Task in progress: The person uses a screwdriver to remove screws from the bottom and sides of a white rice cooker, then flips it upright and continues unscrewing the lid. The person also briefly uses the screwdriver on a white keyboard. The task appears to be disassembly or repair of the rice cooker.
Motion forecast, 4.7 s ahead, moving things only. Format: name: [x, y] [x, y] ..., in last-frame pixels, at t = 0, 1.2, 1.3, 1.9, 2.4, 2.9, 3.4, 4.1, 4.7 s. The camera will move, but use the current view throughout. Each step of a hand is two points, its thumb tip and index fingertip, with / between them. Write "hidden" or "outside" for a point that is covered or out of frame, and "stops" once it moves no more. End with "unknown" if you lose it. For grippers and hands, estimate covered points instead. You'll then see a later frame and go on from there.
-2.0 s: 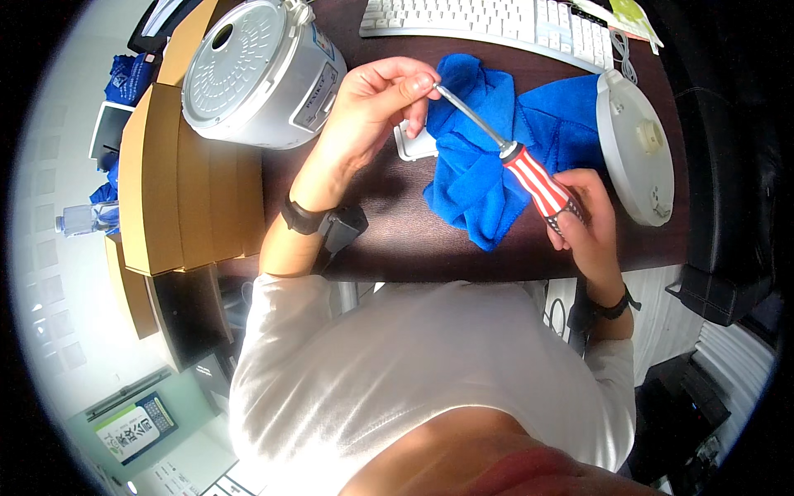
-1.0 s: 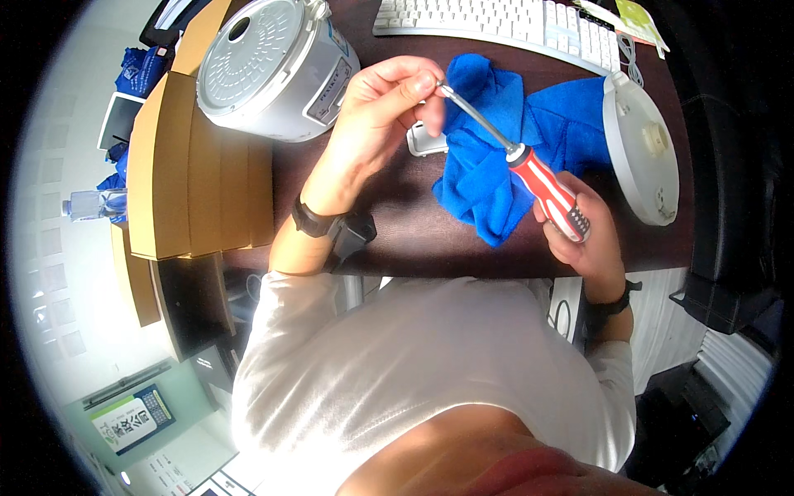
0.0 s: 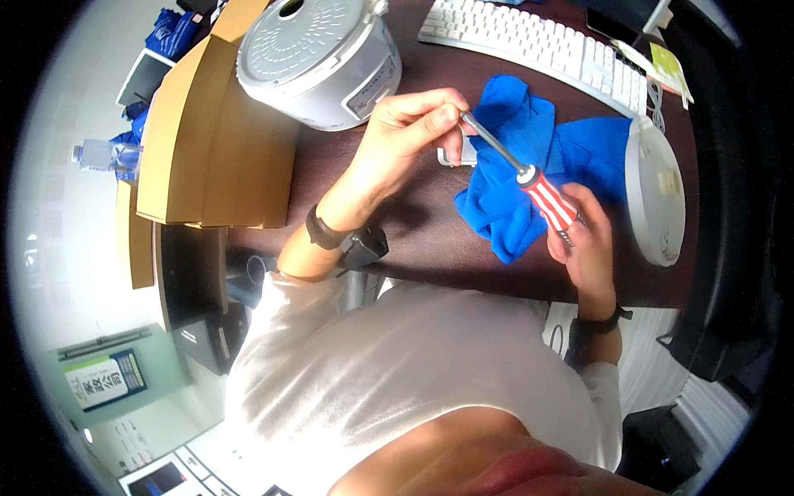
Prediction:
screwdriver with American flag handle: [532, 181] [533, 107] [532, 106] [526, 109] [523, 111] [522, 106] [508, 82] [544, 89] [546, 95]
white rice cooker body: [319, 58] [354, 52] [356, 51] [379, 47] [380, 49] [382, 48] [378, 48] [366, 54] [368, 58]
small metal screw: [463, 113] [443, 66] [442, 64] [437, 78] [434, 83] [435, 84] [421, 81] [454, 86] [458, 89]
left hand: [448, 112]/[469, 109] [312, 48]/[267, 25] [314, 47]/[271, 22] [325, 41]/outside [327, 41]/outside [326, 42]/outside [324, 42]/outside [327, 41]/outside [338, 39]/outside
right hand: [566, 219]/[555, 191] [587, 157]/[583, 124] [587, 157]/[584, 122] [581, 161]/[581, 119] [582, 159]/[580, 120] [582, 156]/[577, 114] [593, 124]/[580, 74] [622, 95]/[626, 82] [605, 109]/[622, 95]

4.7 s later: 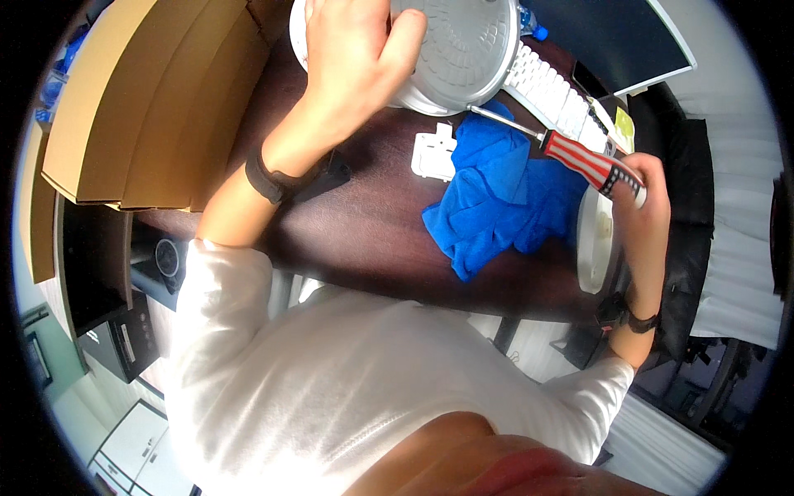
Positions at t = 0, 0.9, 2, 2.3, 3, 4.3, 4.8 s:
white rice cooker body: [409, 42] [405, 47] [403, 46] [403, 46] [394, 41] stops
left hand: [401, 8]/outside [404, 14]/outside [409, 13]/outside [404, 12]/outside [393, 5]/outside [389, 7]/outside outside
right hand: [605, 178]/[619, 171] [626, 168]/[616, 174] [614, 183]/[630, 158] [616, 176]/[622, 166] [595, 201]/[622, 159] [591, 198]/[608, 166] [591, 168]/[579, 176]

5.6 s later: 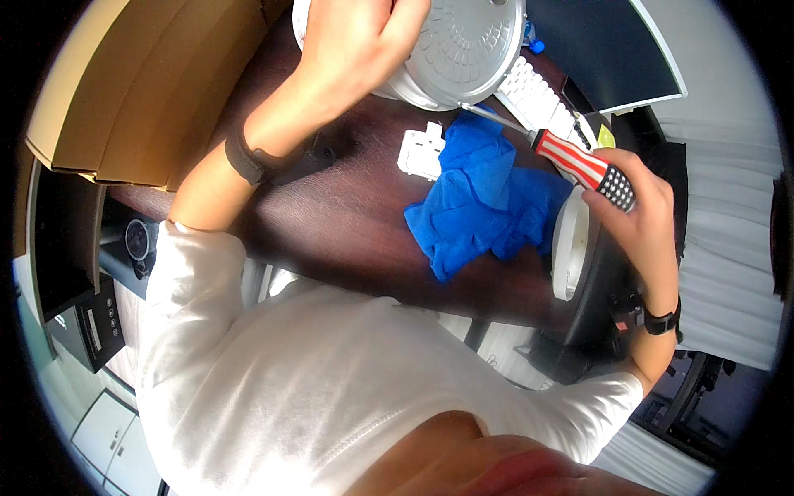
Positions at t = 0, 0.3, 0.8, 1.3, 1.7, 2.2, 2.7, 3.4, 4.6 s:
screwdriver with American flag handle: [546, 144] [543, 153] [552, 143] [534, 169] [530, 167] [521, 210] [521, 215] [531, 210] [526, 182]
white rice cooker body: [412, 37] [413, 34] [407, 35] [416, 43] [427, 37] [421, 80] [420, 84] [434, 85] [422, 68]
small metal screw: [462, 104] [466, 102] [466, 103] [464, 109] [449, 112] [439, 154] [441, 151] [446, 151] [442, 132]
left hand: outside outside outside [427, 2]/outside [363, 8]/outside [357, 51]/outside [369, 49]/outside [431, 1]/outside outside
right hand: [586, 193]/[596, 157] [590, 198]/[586, 180] [594, 191]/[615, 162] [581, 195]/[564, 207] [568, 237]/[588, 188] [560, 268]/[576, 228] [562, 279]/[584, 236] [576, 274]/[586, 242] [566, 238]/[583, 197]

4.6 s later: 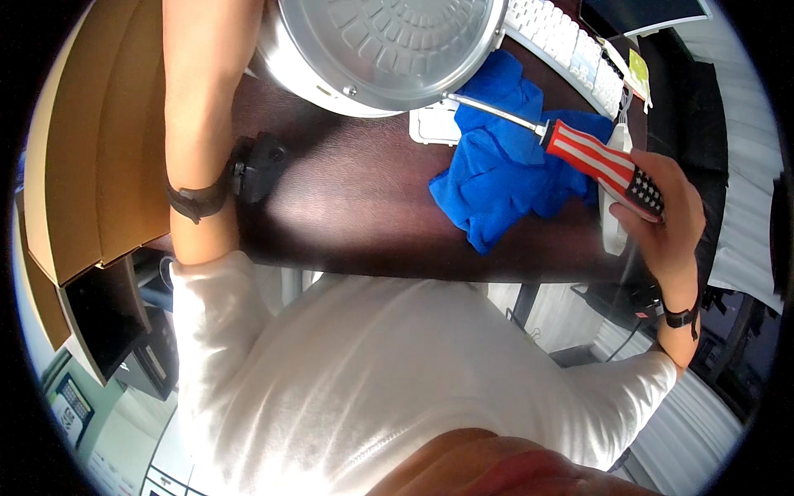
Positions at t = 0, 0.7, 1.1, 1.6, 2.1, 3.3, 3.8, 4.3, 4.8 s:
white rice cooker body: [378, 37] [385, 48] [397, 52] [382, 47] [374, 47] hidden [381, 49] [384, 52] [383, 55]
small metal screw: [445, 94] [459, 96] [465, 100] [467, 88] [465, 84] [464, 91] stops
right hand: [612, 202]/[628, 154] [615, 219]/[650, 183] [636, 177]/[621, 190] [620, 194]/[631, 179] [626, 185]/[641, 164] [617, 212]/[641, 180] [623, 203]/[646, 169] [620, 199]/[637, 170] [618, 206]/[636, 169]

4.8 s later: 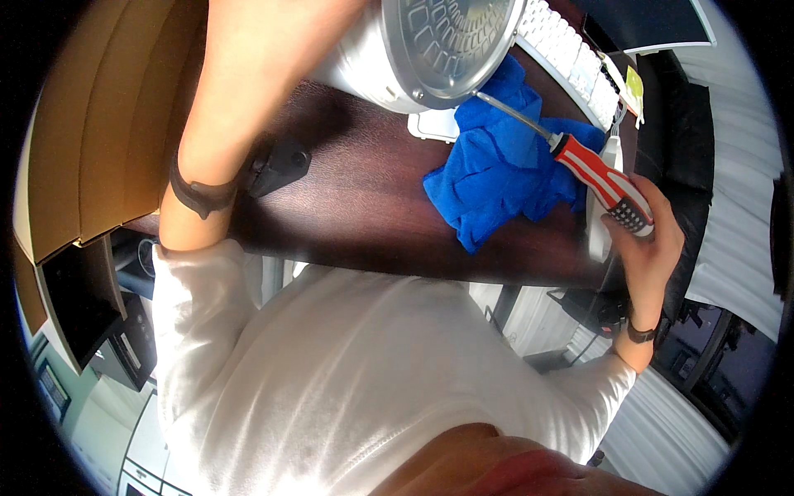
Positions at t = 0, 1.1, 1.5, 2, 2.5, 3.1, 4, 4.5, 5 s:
screwdriver with American flag handle: [566, 150] [563, 152] [563, 151] [558, 148] [557, 153] [566, 103] [547, 132] [549, 133] [573, 108]
white rice cooker body: [414, 40] [417, 38] [416, 38] [411, 28] outside outside outside stops
small metal screw: [475, 92] [476, 93] [476, 94] [476, 86] [460, 51] hidden hidden hidden hidden
left hand: outside outside outside outside outside outside outside outside [445, 111]/[452, 90]
right hand: [610, 215]/[630, 181] [603, 215]/[620, 189] [605, 215]/[633, 184] [612, 195]/[595, 193] [615, 187]/[603, 183] [607, 134]/[598, 135] [588, 163]/[589, 158] [591, 164]/[591, 157] [602, 152]/[609, 140]

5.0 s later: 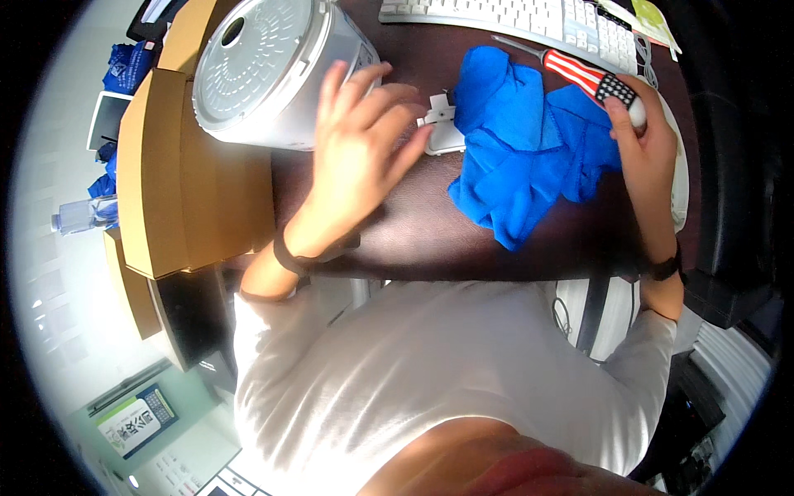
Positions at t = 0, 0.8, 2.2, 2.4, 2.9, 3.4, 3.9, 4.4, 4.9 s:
screwdriver with American flag handle: [567, 67] [537, 76] hidden [545, 84] stops
white rice cooker body: [283, 71] [283, 71] [283, 71] [283, 71] [309, 85] [314, 84] [319, 89] [324, 88] [358, 73]
white rice cooker lid: [669, 161] [669, 161] [677, 9] outside [288, 35] [312, 13] [319, 12] [296, 38] [316, 32]
small white plastic cover: [443, 129] [439, 146] [428, 154] stops
left hand: [418, 129]/[413, 110] [422, 143]/[423, 108] [614, 155]/[626, 84] [396, 109]/[349, 41] [195, 130]/[198, 109] [222, 115]/[205, 99] [224, 111]/[198, 98] [234, 109]/[196, 95] [236, 107]/[208, 86]
right hand: [608, 98]/[615, 82] [536, 108]/[555, 79] [653, 37]/[637, 1] outside [254, 3]/[241, 8] outside/[249, 6] [271, 9]/[258, 11] [204, 34]/[217, 4] outside

